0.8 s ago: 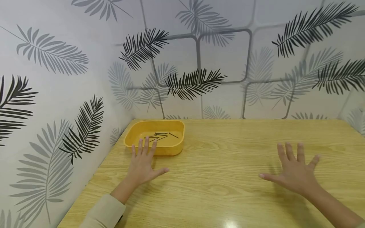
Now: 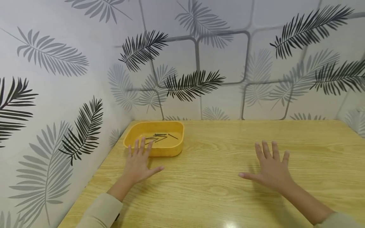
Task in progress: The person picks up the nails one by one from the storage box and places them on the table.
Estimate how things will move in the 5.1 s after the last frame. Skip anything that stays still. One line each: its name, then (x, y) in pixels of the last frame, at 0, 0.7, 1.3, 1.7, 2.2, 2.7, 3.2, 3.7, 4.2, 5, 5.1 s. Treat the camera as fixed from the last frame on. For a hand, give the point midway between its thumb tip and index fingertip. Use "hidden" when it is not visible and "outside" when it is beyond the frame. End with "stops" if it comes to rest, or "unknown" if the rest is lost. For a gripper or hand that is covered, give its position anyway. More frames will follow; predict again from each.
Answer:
yellow plastic storage box: (154, 138) (154, 138) (154, 138) (154, 138) (154, 138) (155, 138) (154, 139) (155, 139) (157, 139) (161, 140) (162, 140)
left hand: (161, 150) (156, 149) (151, 147) (148, 147) (145, 146) (145, 146) (143, 147) (144, 148) (146, 148) (150, 149) unknown
right hand: (244, 154) (221, 155) (202, 154) (190, 153) (177, 151) (171, 153) (171, 153) unknown

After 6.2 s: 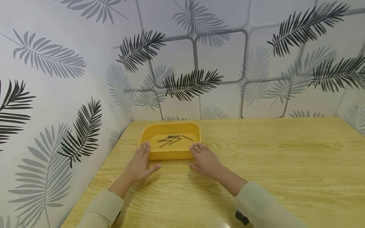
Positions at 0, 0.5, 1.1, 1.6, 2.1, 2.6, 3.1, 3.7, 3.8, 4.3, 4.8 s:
yellow plastic storage box: (170, 141) (173, 141) (176, 142) (178, 142) (180, 142) (183, 143) (186, 143) (188, 143) (189, 143) (192, 143) (195, 144)
right hand: (190, 152) (193, 153) (196, 154) (199, 154) (201, 155) (204, 156) unknown

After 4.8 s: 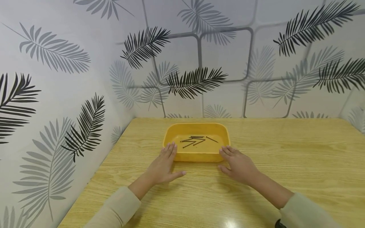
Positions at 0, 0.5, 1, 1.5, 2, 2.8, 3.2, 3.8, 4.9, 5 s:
yellow plastic storage box: (197, 142) (199, 142) (202, 142) (205, 142) (208, 142) (214, 143) (216, 143) (220, 144) (222, 146) (222, 147)
right hand: (217, 156) (220, 155) (222, 156) (225, 156) (229, 157) (234, 158) (236, 159) (240, 160) (243, 163) (243, 163)

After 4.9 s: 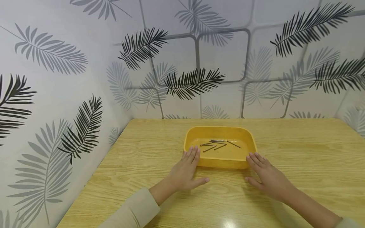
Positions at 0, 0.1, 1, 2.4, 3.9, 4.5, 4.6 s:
yellow plastic storage box: (220, 147) (220, 148) (221, 149) (221, 153) stops
right hand: (241, 163) (241, 164) (243, 166) (243, 171) (236, 157) (228, 147) (227, 147)

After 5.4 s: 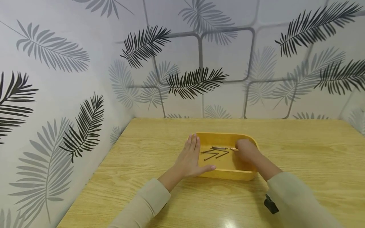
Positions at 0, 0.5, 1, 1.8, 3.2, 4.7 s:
dark metal nail: (234, 150) (233, 151) (233, 150) (233, 149) (238, 134) (270, 144)
right hand: (233, 148) (234, 150) (233, 149) (233, 149) (233, 137) (261, 146)

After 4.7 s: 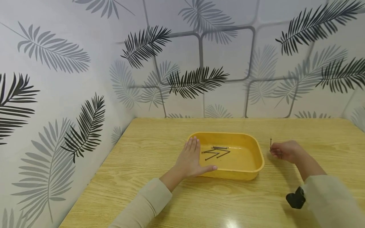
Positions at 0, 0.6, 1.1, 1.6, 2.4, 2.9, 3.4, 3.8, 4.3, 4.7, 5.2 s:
dark metal nail: (271, 144) (272, 153) stops
right hand: (263, 145) (267, 153) (268, 154) (266, 153) (264, 141) (254, 133) (240, 132) (229, 136) (219, 147) (219, 150) (219, 152)

